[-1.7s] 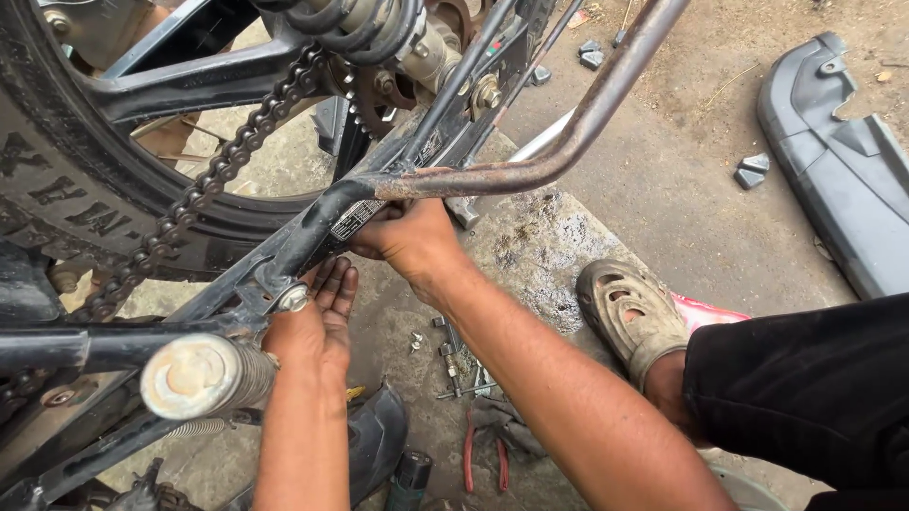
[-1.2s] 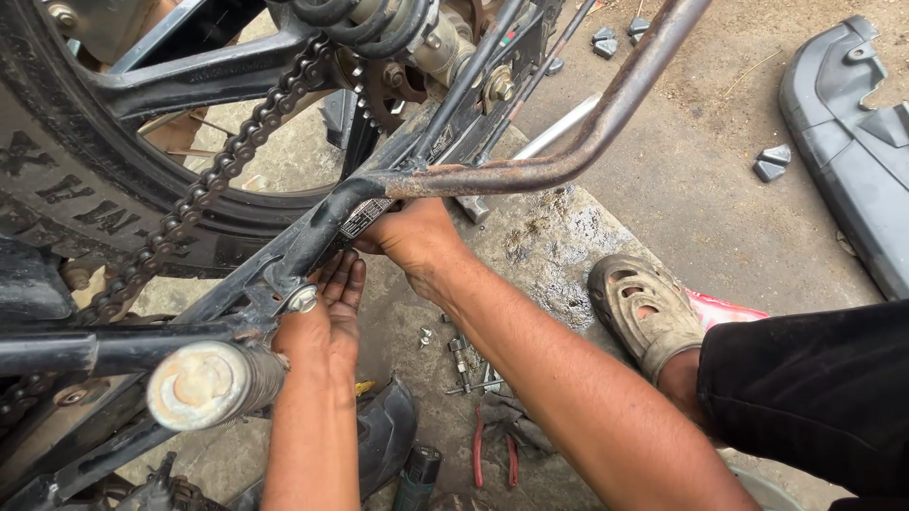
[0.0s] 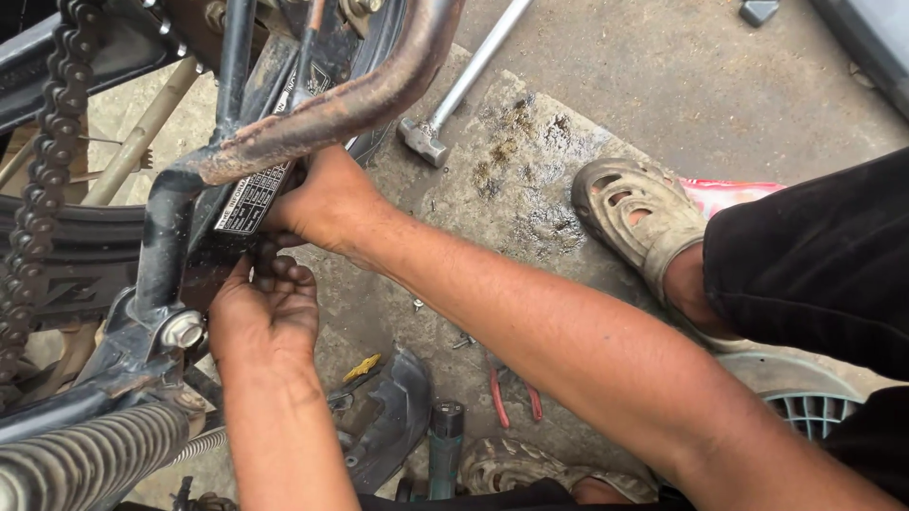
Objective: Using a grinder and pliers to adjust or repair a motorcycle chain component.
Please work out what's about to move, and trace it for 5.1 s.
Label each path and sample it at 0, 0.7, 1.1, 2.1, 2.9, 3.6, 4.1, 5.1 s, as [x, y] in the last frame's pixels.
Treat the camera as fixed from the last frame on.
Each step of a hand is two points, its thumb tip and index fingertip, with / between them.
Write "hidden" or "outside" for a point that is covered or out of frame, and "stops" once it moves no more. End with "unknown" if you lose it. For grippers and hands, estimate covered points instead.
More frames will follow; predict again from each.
motorcycle drive chain: [45, 177] [39, 198] [41, 187] [8, 211] [244, 237] [239, 239] [33, 211] [38, 186]
left hand: [240, 251]/[253, 241] [236, 261]/[252, 258] [268, 273]/[222, 286] [231, 241]/[215, 242] [242, 257]/[220, 256] [249, 246]/[231, 252] [244, 244]/[237, 240] [256, 241]/[240, 250]
right hand: [251, 221]/[257, 177] [246, 235]/[267, 202] [249, 222]/[260, 198] [225, 201]/[241, 205] [246, 208]/[254, 204] [244, 203]/[260, 199] [247, 204]/[256, 197] [257, 207]/[260, 205]

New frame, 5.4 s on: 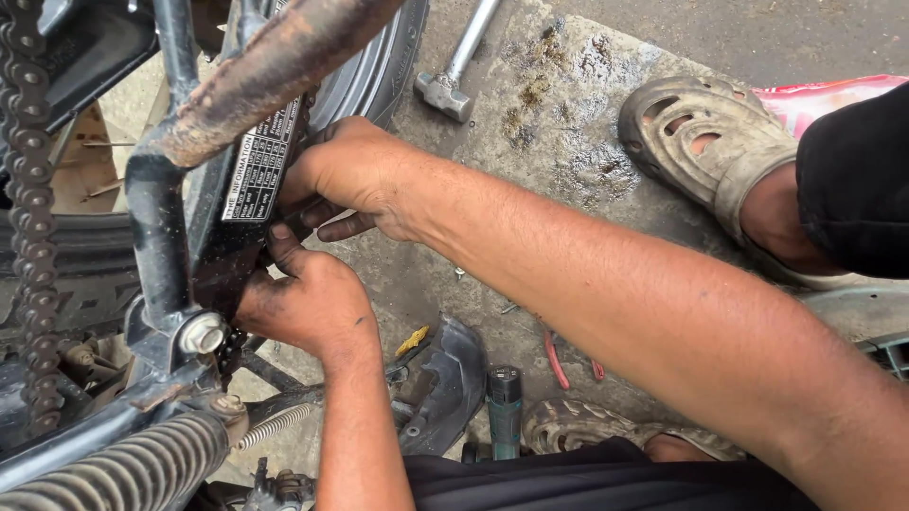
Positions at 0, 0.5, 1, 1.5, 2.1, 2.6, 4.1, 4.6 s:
motorcycle drive chain: [31, 213] [47, 214] [252, 272] [37, 236] [317, 56] [308, 65] [271, 153] [277, 146]
left hand: [281, 229]/[264, 239] [282, 223]/[274, 232] [319, 255]/[284, 288] [243, 234]/[262, 223] [205, 228]/[233, 193] [222, 227]/[240, 203] [236, 229]/[250, 209] [231, 228]/[245, 209]
right hand: [273, 197]/[275, 194] [258, 189]/[272, 194] [259, 192]/[269, 182] [268, 180]/[271, 178] [256, 166]/[265, 173] [271, 125]/[277, 161] [353, 208]/[349, 190] [301, 237]/[287, 214]

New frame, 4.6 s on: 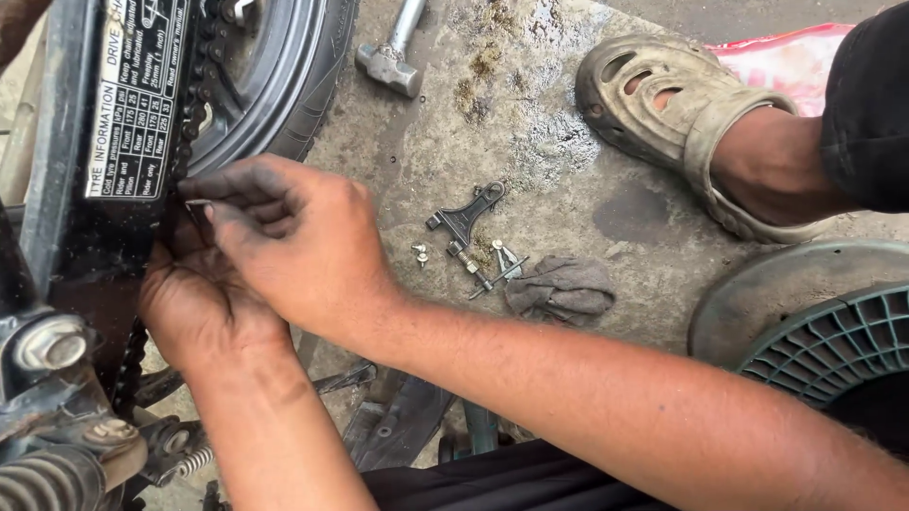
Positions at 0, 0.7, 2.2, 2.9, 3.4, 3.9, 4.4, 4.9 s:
crumpled grey rag: [561, 290] [561, 290] [561, 290] [561, 290] [561, 290] [561, 290] [561, 290] [554, 318]
small metal chain pin: [197, 203] [181, 192] hidden [182, 200] [177, 201] [187, 200] hidden hidden
left hand: [145, 215]/[160, 193] [153, 211]/[176, 192] [147, 214]/[170, 185] [159, 218]/[171, 189] [165, 210]/[179, 188] [163, 213]/[172, 192] [173, 209]/[187, 189] [158, 222]/[168, 203]
right hand: [219, 215]/[201, 189] [201, 215]/[205, 193] [175, 230]/[198, 204] [197, 224]/[196, 189] [188, 226]/[193, 191] [201, 226]/[201, 187] [187, 227]/[195, 185] [197, 220]/[198, 189]

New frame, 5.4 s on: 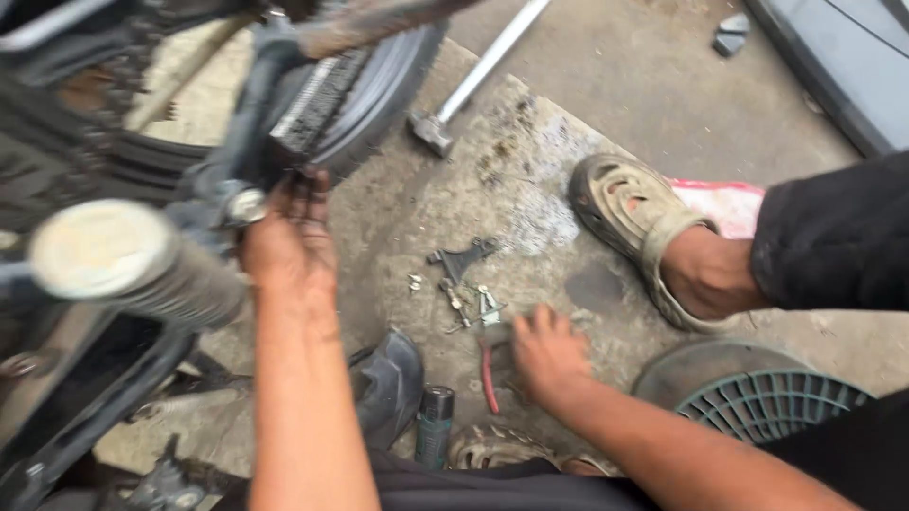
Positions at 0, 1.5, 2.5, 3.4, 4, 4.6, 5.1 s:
red-handled pliers: [490, 369] [382, 250] [382, 220] [370, 201] [385, 208] [386, 200] [393, 208]
crumpled grey rag: [533, 355] [563, 270] stops
motorcycle drive chain: [107, 121] [118, 151] [117, 152] [117, 143] [119, 145] [126, 142] [142, 129]
left hand: [266, 183]/[282, 170] [278, 171]/[284, 160] [276, 174]/[272, 165] [274, 175]/[282, 169] [283, 179]/[284, 171] [288, 179]/[286, 174] [281, 173]/[282, 172]
right hand: [528, 356]/[520, 325] [410, 313]/[370, 280] [401, 255]/[393, 264] [408, 231]/[411, 241] [409, 240]/[399, 252] [374, 207]/[406, 244] [432, 262]/[399, 256]

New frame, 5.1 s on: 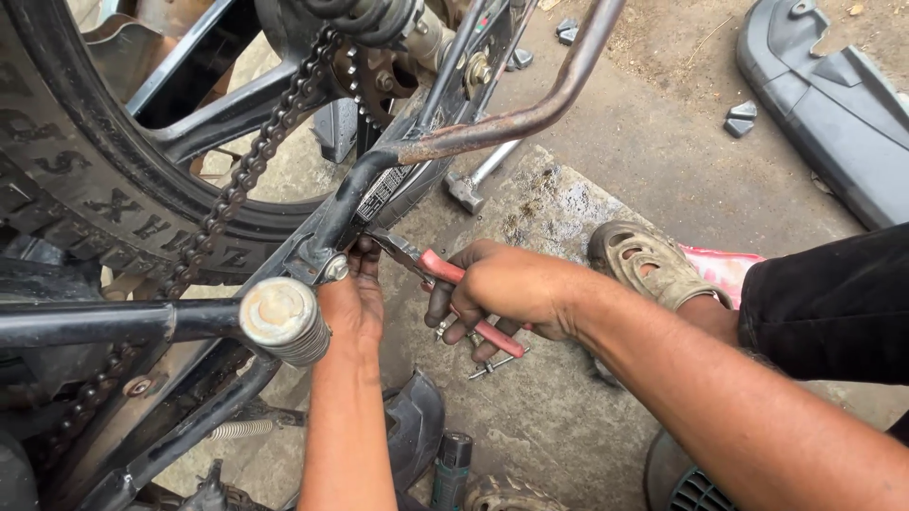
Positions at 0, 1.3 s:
red-handled pliers: [439, 273] [521, 405]
left hand: [337, 231]/[336, 229] [334, 248]/[328, 246]
right hand: [470, 321]/[439, 313] [376, 217]/[372, 229]

